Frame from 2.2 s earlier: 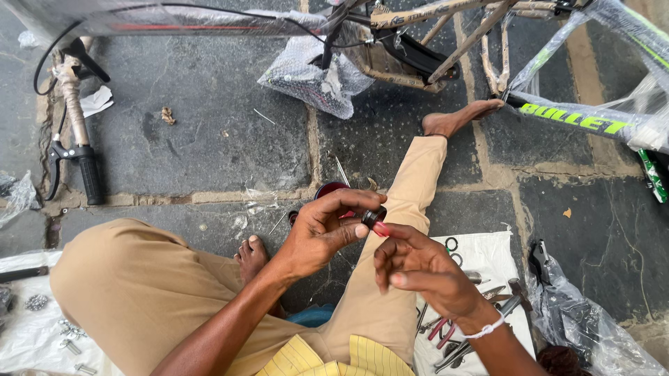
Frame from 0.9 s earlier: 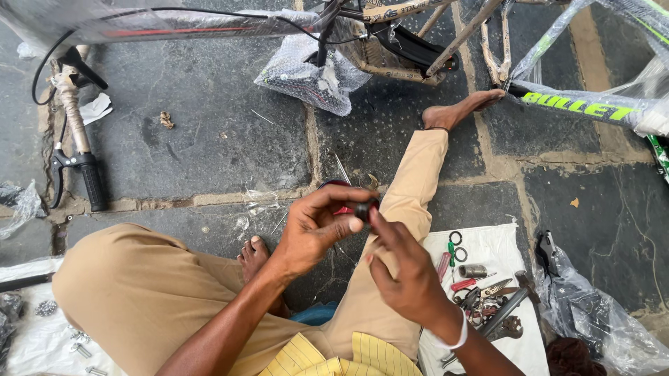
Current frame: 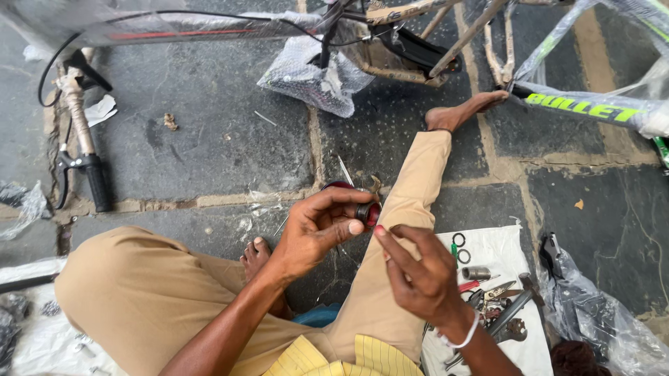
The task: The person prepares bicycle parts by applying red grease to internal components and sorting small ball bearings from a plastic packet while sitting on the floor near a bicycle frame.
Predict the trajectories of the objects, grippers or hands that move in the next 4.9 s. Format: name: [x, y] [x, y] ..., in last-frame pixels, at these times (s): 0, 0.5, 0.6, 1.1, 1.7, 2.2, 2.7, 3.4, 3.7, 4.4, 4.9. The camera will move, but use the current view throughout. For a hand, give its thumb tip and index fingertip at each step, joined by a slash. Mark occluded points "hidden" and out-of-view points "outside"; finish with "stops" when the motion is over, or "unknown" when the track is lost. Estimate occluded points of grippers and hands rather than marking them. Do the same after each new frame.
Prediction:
black bearing cup: [368, 214] [327, 180] [310, 171] [271, 212] [278, 217] [272, 223] stops
black bearing cup: hidden hidden [298, 227] [298, 227] [298, 227] [302, 230] [306, 234] [316, 221] [351, 192] [349, 213] [352, 231]
left hand: [359, 229]/[365, 199] [328, 190]/[319, 163] [314, 180]/[303, 159] [268, 220]/[266, 203] [280, 230]/[270, 211] [298, 240]/[304, 228] [294, 216]/[297, 223] [305, 207]/[312, 210] [340, 190]/[340, 191] [347, 235]/[345, 196] [339, 242]/[349, 213]
right hand: [389, 250]/[378, 225] [393, 222]/[394, 202] [384, 198]/[392, 172] [386, 202]/[397, 186] [392, 200]/[401, 185] [384, 207]/[392, 186] [339, 239]/[338, 211] [376, 236]/[356, 207] [396, 271]/[390, 192] [336, 274]/[363, 206] [378, 261]/[364, 223]

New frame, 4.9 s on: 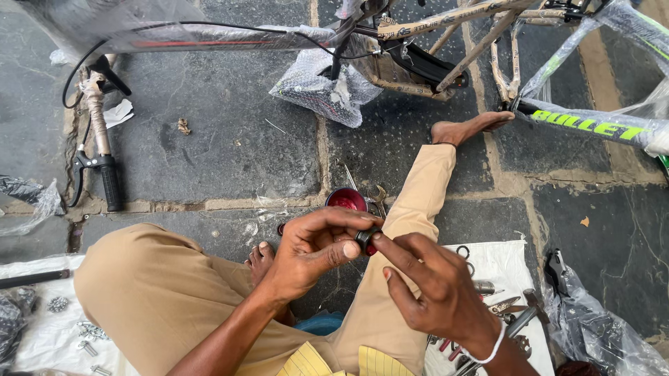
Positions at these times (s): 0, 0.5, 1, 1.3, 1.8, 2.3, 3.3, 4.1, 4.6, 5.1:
black bearing cup: [367, 239] [369, 232] [368, 238] [326, 198] [298, 176] [302, 176] [358, 233] [357, 228] [364, 241] [350, 224]
left hand: [355, 249]/[365, 222] [359, 249]/[364, 214] [357, 253]/[361, 232] [316, 217]/[314, 182] [285, 189]/[285, 162] [284, 184]/[289, 164] [348, 253]/[352, 217] [345, 247]/[348, 215] [350, 255]/[355, 231] [342, 242]/[342, 212]
right hand: [390, 271]/[379, 232] [391, 274]/[380, 240] [368, 292]/[374, 241] [379, 225]/[369, 203] [354, 217]/[353, 227] [367, 216]/[355, 211] [386, 277]/[373, 246] [381, 284]/[370, 226] [395, 279]/[368, 234] [385, 286]/[373, 249]

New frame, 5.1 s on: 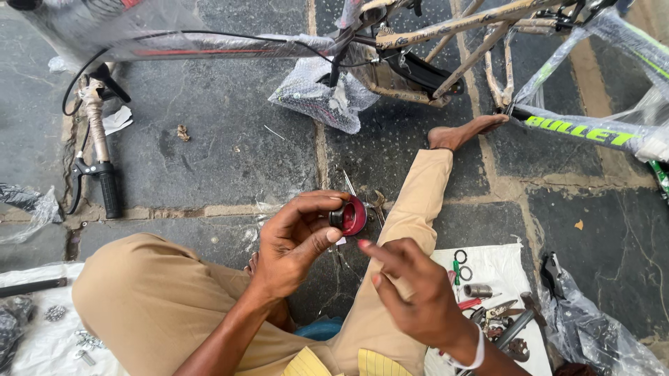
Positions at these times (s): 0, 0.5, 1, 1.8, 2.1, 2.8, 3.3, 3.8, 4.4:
black bearing cup: [344, 217] [356, 226] [352, 230] [320, 218] [318, 249] [316, 255] stops
black bearing cup: hidden hidden hidden hidden [305, 227] [310, 199] [312, 151] [289, 140] [349, 192]
left hand: [337, 235]/[336, 206] [345, 245]/[348, 217] [345, 248]/[349, 223] [333, 220]/[321, 211] [322, 253]/[320, 242] [321, 205]/[313, 197] [308, 146]/[302, 154] [293, 145]/[289, 129] [342, 208]/[349, 171]
right hand: [379, 278]/[367, 241] [385, 282]/[375, 231] [363, 309]/[359, 244] [383, 211]/[394, 194] [377, 214]/[390, 198] [382, 224]/[388, 209] [346, 216]/[346, 212] [366, 219]/[356, 217] [426, 243]/[400, 213]

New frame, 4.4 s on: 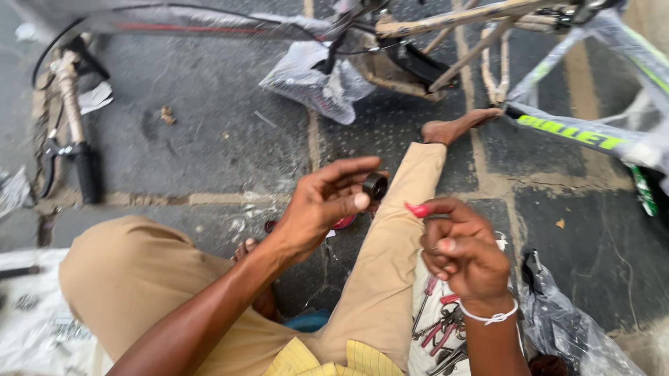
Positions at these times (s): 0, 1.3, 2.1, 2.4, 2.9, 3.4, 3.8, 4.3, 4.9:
black bearing cup: [374, 186] [391, 216] [393, 209] [393, 210] [352, 154] [339, 147] [346, 159] [375, 200] [390, 217]
left hand: [365, 202]/[374, 165] [378, 223]/[392, 203] [377, 218]/[390, 193] [379, 224]/[388, 203] [350, 169]/[352, 136] [337, 165]/[339, 133] [345, 171]/[344, 143] [364, 209]/[372, 177] [376, 227]/[387, 196]
right hand: [449, 243]/[422, 211] [426, 254]/[403, 219] [417, 238]/[404, 205] [401, 246]/[401, 207] [355, 216]/[346, 209] [362, 210]/[355, 217] [349, 231]/[341, 230] [417, 272]/[409, 211] [421, 260]/[400, 230]

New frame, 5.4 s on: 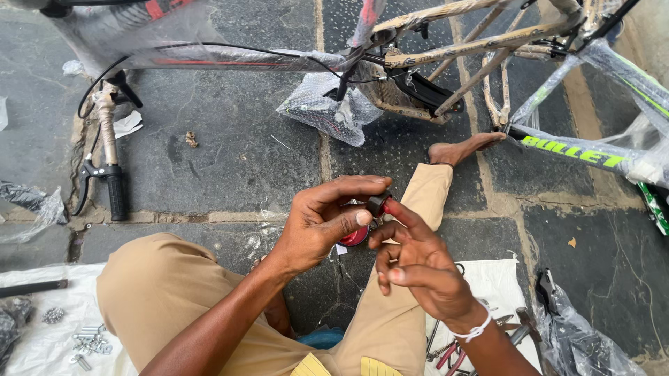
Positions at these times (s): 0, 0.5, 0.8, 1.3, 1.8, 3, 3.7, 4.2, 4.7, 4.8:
black bearing cup: [378, 204] [385, 216] [387, 213] [386, 212] [388, 212] [310, 245] [302, 258] stops
dark brown cloth rag: [572, 370] [572, 370] [572, 370] [572, 370] [572, 370] hidden outside outside outside outside
left hand: [366, 218]/[376, 186] [377, 226]/[387, 205] [372, 225]/[381, 199] [369, 224]/[378, 196] [369, 226]/[377, 204] [308, 157]/[305, 148] [447, 151]/[435, 137] unknown
right hand: [390, 274]/[383, 206] [420, 244]/[393, 219] [412, 259]/[402, 211] [373, 273]/[379, 214] [387, 250]/[387, 210] [306, 251]/[317, 219] [536, 342]/[561, 355] [540, 359]/[549, 355] [557, 348]/[569, 365] [549, 335]/[562, 350]

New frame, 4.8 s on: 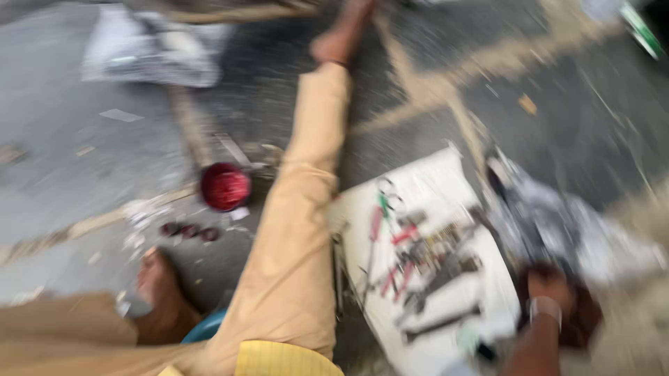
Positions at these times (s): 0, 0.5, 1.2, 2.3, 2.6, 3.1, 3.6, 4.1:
dark brown cloth rag: [565, 308] [476, 284] outside outside outside outside outside outside
left hand: [350, 39]/[376, 7] [342, 33]/[375, 14] [105, 84]/[142, 62] outside outside outside outside outside/[37, 87]
right hand: [533, 236]/[552, 248] [464, 161]/[472, 155] [129, 82]/[147, 9] [13, 10]/outside outside [89, 199]/[90, 184] outside [58, 109]/[68, 128]

